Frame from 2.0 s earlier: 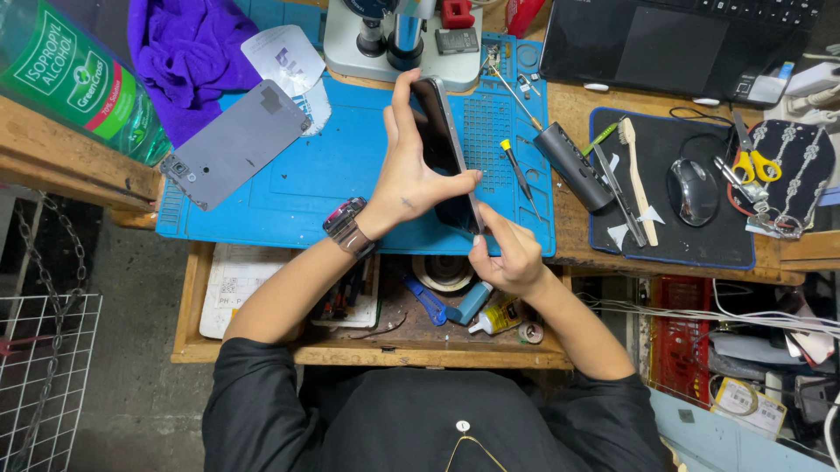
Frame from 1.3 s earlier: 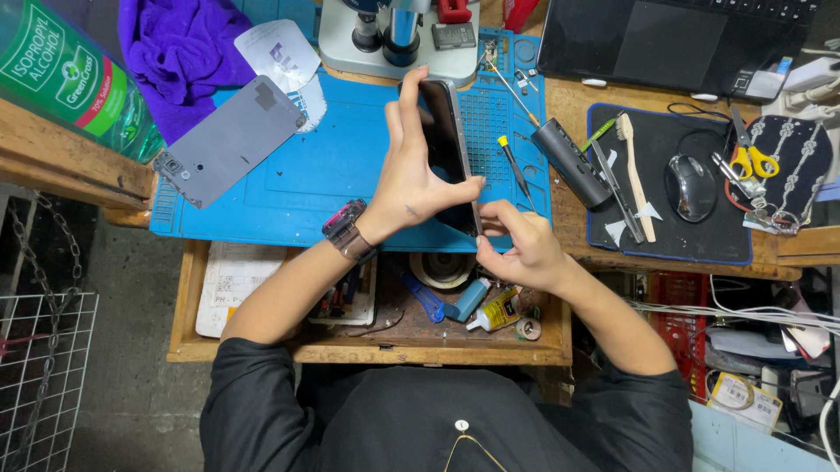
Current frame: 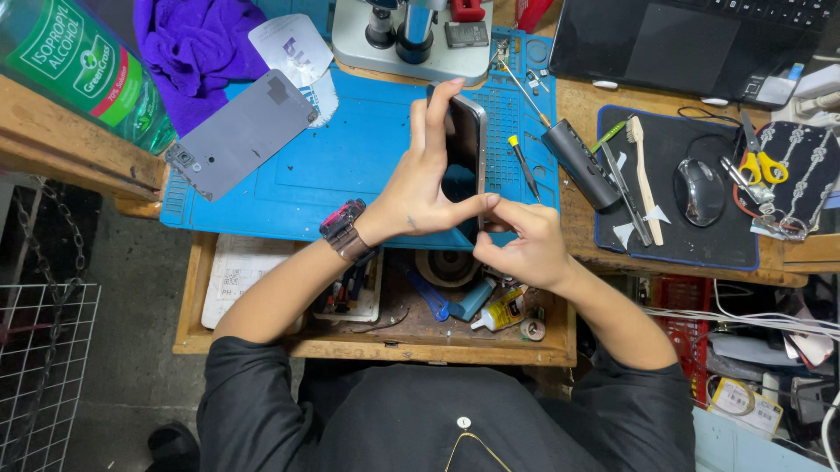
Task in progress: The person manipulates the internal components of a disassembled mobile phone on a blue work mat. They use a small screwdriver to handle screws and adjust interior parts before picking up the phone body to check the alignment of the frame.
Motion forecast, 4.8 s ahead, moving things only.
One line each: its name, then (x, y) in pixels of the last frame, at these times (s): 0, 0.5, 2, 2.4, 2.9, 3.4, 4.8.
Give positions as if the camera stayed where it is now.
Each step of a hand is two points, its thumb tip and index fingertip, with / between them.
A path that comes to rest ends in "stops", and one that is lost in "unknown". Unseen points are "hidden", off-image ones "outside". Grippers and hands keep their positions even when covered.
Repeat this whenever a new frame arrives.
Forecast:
smartphone with black screen and silver frame: (466, 165) (478, 170) (444, 196) (445, 199) (455, 206) (469, 209) (469, 218)
left hand: (495, 200)/(446, 84) (469, 248)/(465, 93) (482, 235)/(434, 177) (477, 236)/(439, 179) (476, 233)/(460, 193) (479, 226)/(482, 200) (494, 230)/(523, 213)
right hand: (481, 233)/(479, 209) (480, 236)/(485, 214) (471, 243)/(469, 207) (466, 237)/(467, 204) (486, 236)/(478, 201) (503, 234)/(500, 213) (536, 268)/(532, 232)

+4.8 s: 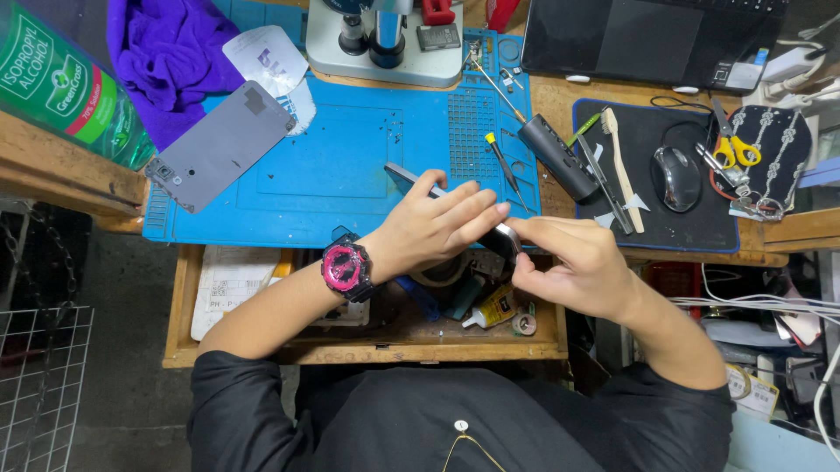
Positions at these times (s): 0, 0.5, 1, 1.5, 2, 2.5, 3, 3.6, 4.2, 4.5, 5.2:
smartphone with black screen and silver frame: (453, 212) (457, 213) (458, 216) (455, 218) (448, 208) (445, 205) (451, 210) (451, 208) (451, 208) (452, 205) (449, 178)
left hand: (478, 223)/(505, 204) (485, 228)/(510, 213) (494, 234)/(512, 223) (480, 247)/(511, 248) (464, 237)/(496, 236) (457, 231)/(472, 219) (457, 238)/(467, 228) (452, 227)/(461, 214) (453, 226)/(458, 212) (447, 216)/(458, 194) (465, 215)/(427, 149)
right hand: (521, 258)/(514, 222) (528, 256)/(520, 224) (526, 259)/(519, 238) (521, 271)/(506, 247) (508, 258)/(498, 245) (487, 247)/(487, 238) (474, 233)/(463, 204) (463, 220)/(418, 192) (463, 215)/(420, 167) (470, 204)/(430, 163) (476, 213)/(477, 193)

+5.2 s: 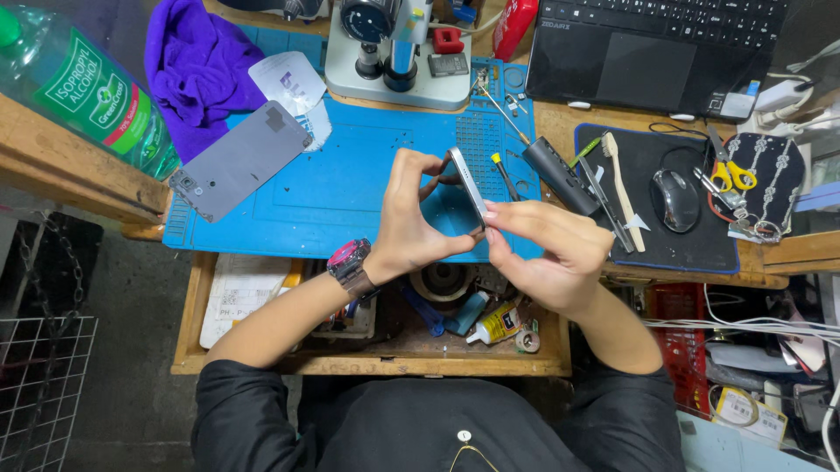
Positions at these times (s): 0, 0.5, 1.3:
smartphone with black screen and silver frame: (465, 194) (465, 185) (475, 173)
left hand: (478, 230)/(444, 166) (484, 220)/(447, 161) (494, 213)/(455, 159)
right hand: (491, 228)/(493, 208) (490, 213)/(502, 190) (484, 216)/(513, 192)

